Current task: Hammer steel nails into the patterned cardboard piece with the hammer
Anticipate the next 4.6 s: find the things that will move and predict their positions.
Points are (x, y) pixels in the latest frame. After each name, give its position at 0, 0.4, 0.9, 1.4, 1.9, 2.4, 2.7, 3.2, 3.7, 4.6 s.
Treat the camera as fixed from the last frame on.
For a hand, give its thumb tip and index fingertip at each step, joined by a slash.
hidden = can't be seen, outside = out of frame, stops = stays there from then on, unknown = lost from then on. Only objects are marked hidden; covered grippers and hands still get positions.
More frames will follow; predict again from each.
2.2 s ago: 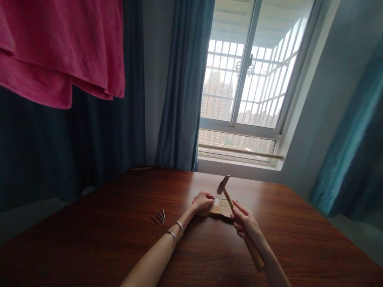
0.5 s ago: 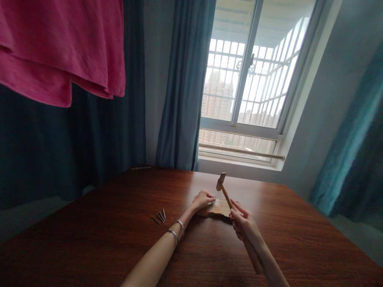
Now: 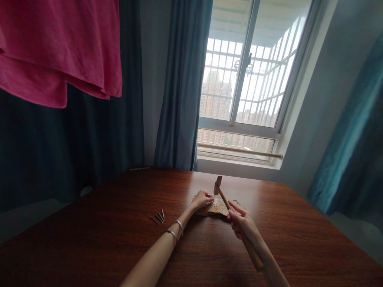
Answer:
wooden-handled hammer: (235, 220) (236, 220) (237, 220) (234, 220) (238, 220) (255, 219) (258, 221) (258, 223) (259, 223) (263, 228)
left hand: (215, 199)/(212, 201) (215, 200)/(213, 201) (215, 200)/(213, 200) (215, 200)/(214, 201) (214, 200)/(213, 201) (214, 201)/(214, 200) (213, 200)/(214, 199) (213, 200)/(214, 200) (214, 200)/(213, 200) (205, 187)/(204, 187)
right hand: (230, 210)/(229, 201) (231, 208)/(230, 199) (230, 210)/(230, 200) (229, 210)/(228, 200) (231, 209)/(230, 199) (253, 216)/(252, 207) (258, 219)/(254, 210) (257, 220)/(257, 214) (259, 222)/(260, 218) (261, 217)/(261, 217)

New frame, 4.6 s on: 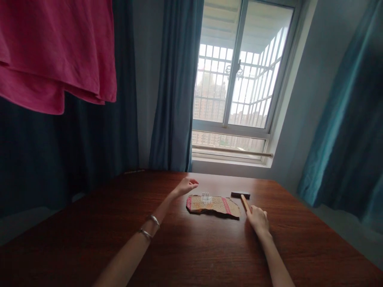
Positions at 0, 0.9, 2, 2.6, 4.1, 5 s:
steel nail: hidden (148, 221) (206, 213) (215, 209) (213, 196) (210, 198)
left hand: (198, 186)/(198, 186) (153, 221)/(144, 221) (208, 212)/(206, 215) (216, 208)/(215, 209) (198, 197)/(203, 195) (198, 197)/(202, 195)
right hand: (250, 211)/(251, 211) (249, 211)/(248, 211) (216, 210)/(213, 207) (217, 211)/(214, 210) (214, 193)/(214, 194) (212, 196)/(210, 197)

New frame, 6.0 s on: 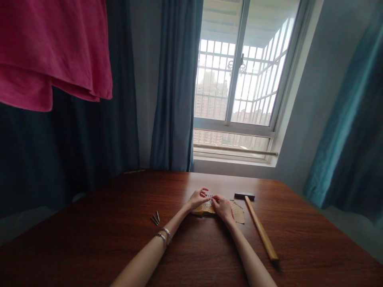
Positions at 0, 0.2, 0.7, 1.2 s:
right hand: (214, 199)/(212, 201) (214, 199)/(212, 200) (215, 200)/(212, 199) (231, 199)/(230, 191)

